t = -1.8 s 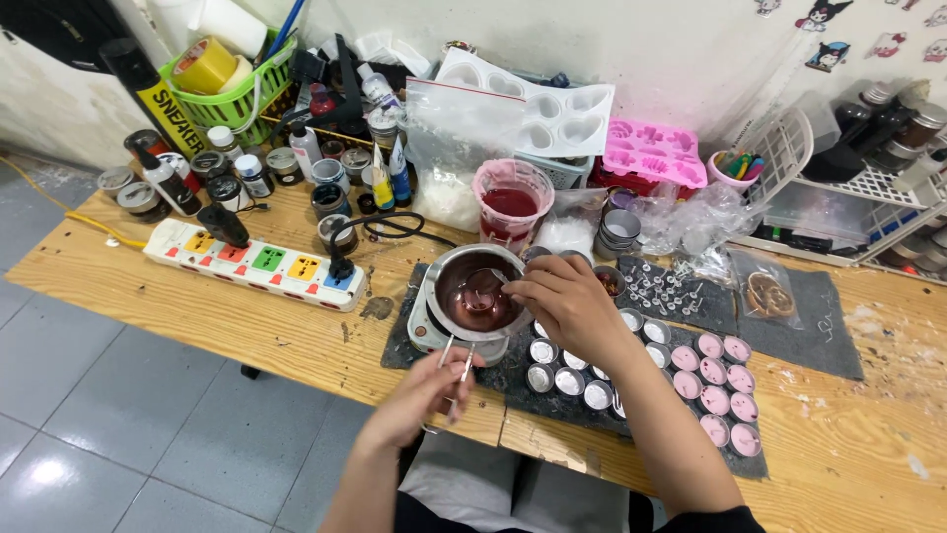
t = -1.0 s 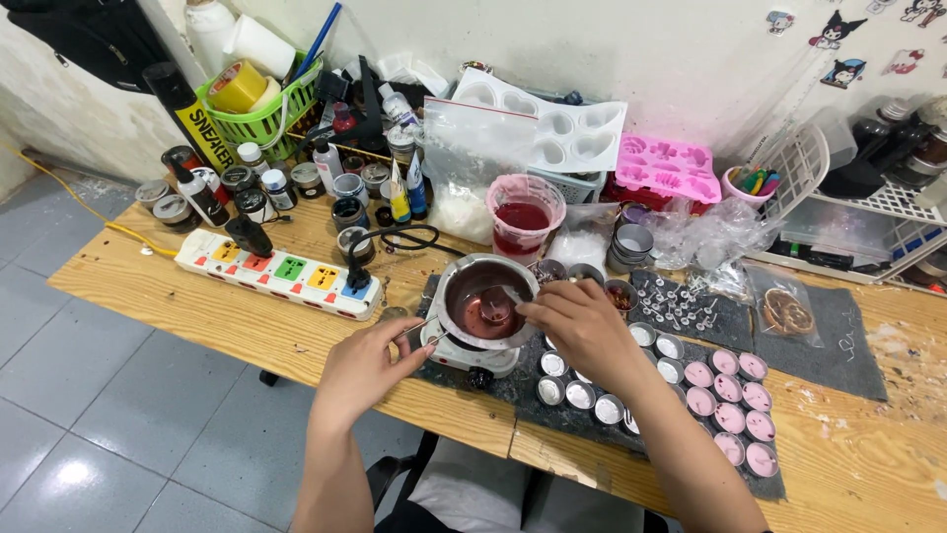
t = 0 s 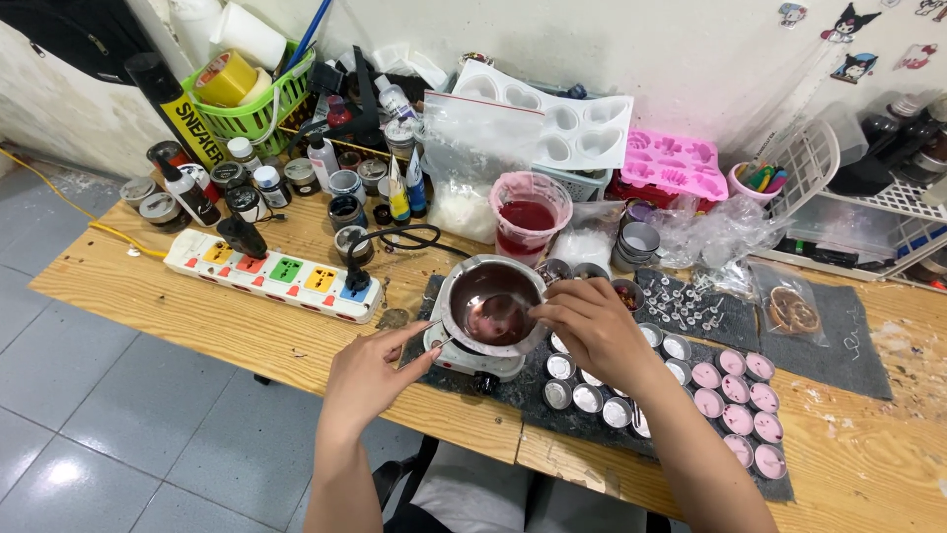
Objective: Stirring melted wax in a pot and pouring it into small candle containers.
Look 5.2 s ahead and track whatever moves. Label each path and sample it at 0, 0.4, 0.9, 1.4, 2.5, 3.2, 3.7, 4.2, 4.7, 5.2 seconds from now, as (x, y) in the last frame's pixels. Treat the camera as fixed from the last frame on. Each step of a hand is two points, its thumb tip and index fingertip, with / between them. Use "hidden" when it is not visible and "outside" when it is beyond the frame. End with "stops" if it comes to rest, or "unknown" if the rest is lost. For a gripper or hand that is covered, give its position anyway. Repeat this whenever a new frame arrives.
right hand: (548, 329)/(532, 314) (564, 318)/(548, 298) (563, 321)/(548, 304) (549, 329)/(530, 312) (548, 326)/(533, 310) (545, 327)/(532, 311) (539, 321)/(528, 306) (540, 320)/(531, 306) (541, 323)/(529, 307) (550, 326)/(535, 312)

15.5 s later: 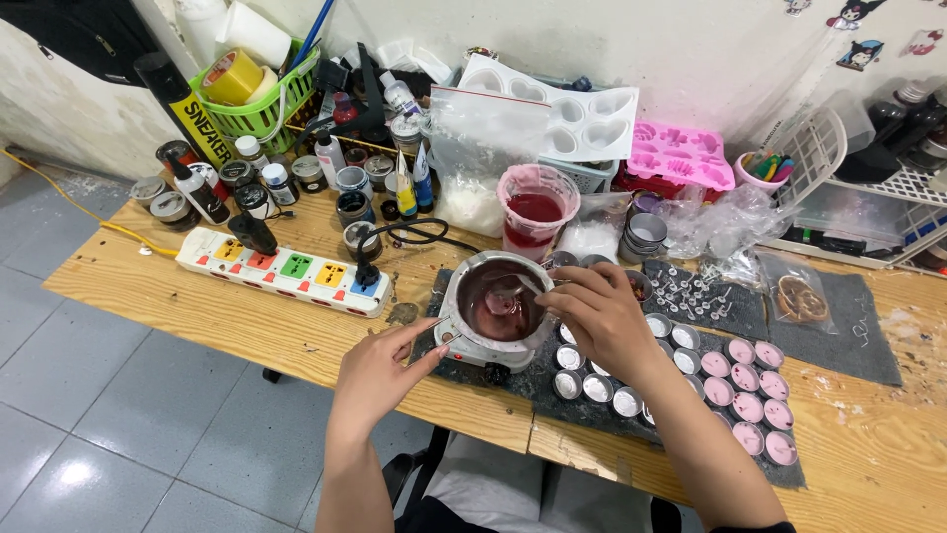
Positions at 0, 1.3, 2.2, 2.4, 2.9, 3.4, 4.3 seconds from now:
left hand: (447, 352)/(433, 322) (446, 360)/(433, 328) (501, 383)/(524, 376) (501, 383)/(524, 375) (502, 384)/(523, 377) (503, 385)/(524, 379) (522, 364)/(534, 376)
right hand: (557, 312)/(542, 301) (558, 289)/(550, 288) (574, 322)/(566, 316) (556, 343)/(548, 327) (560, 332)/(552, 320) (557, 323)/(544, 303) (559, 290)/(550, 278)

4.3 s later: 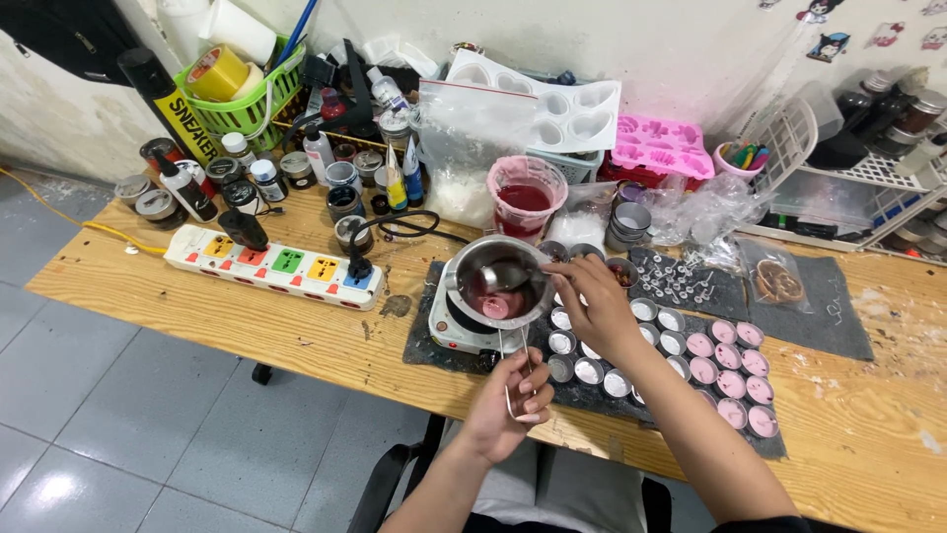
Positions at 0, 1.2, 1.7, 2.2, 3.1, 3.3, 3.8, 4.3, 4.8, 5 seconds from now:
metal tweezers: hidden (552, 264) (512, 269) (511, 280) (558, 256) (560, 257) (561, 270) (563, 282) stops
small aluminium tealight cup: (496, 306) (496, 306) (472, 301) (475, 302) (526, 270) (528, 267) (527, 263) stops
left hand: (521, 354)/(534, 364) (540, 354)/(546, 366) (530, 355)/(536, 367) (531, 358)/(537, 369) (527, 355)/(534, 368) (526, 354)/(534, 368) (528, 350)/(538, 363) (539, 346)/(548, 357) stops
right hand: (556, 280)/(547, 268) (600, 273)/(585, 248) (540, 287)/(538, 281) (522, 284)/(529, 278) (572, 253)/(579, 267) (580, 258)/(580, 270) (580, 278)/(571, 289) (577, 291)/(566, 298) stops

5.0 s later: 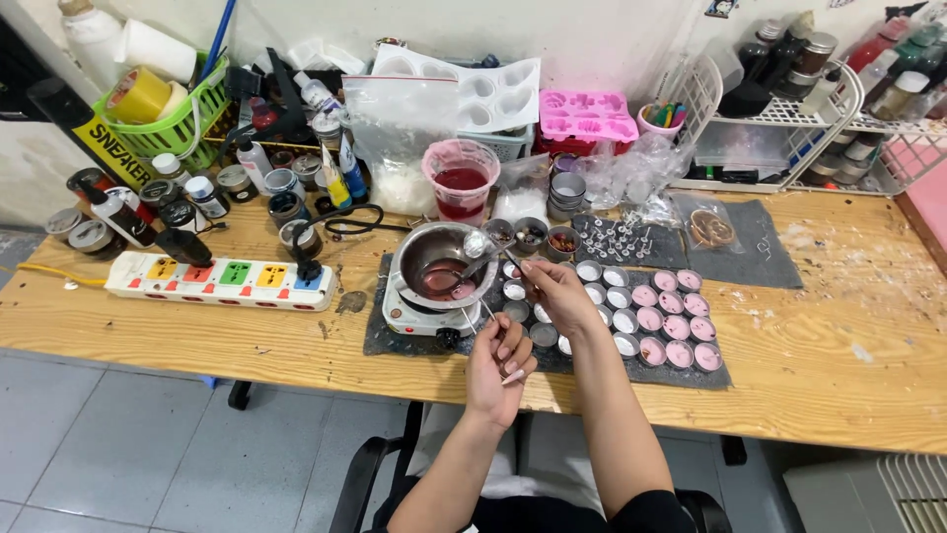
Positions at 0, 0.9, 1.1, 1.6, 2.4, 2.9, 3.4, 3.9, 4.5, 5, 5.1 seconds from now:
metal tweezers: (513, 261) (608, 252) (685, 276) (693, 275) (704, 274) (698, 264) (711, 267) (705, 240) (660, 259) (648, 262) (652, 261)
small aluminium tealight cup: (476, 244) (578, 221) (640, 245) (643, 269) (639, 272) (639, 272) (639, 272) (639, 272) (639, 272) hidden hidden
pink tealight candle: (664, 280) (664, 280) (664, 280) (664, 280) (664, 280) (671, 277) (666, 280) (634, 264) (604, 281) stops
left hand: (493, 319)/(504, 330) (496, 317)/(503, 328) (496, 317)/(503, 330) (498, 317)/(505, 330) (498, 318)/(504, 329) (494, 320)/(503, 332) (491, 324)/(502, 334) (494, 337)/(509, 348) (490, 331)/(504, 339) stops
right hand: (526, 265)/(515, 275) (620, 264)/(611, 264) (676, 276)/(674, 276) (665, 290)/(674, 292) (700, 283)/(705, 269) (686, 257)/(692, 260) (707, 258)/(711, 255) (697, 231)/(704, 229) (654, 247)/(658, 244) stops

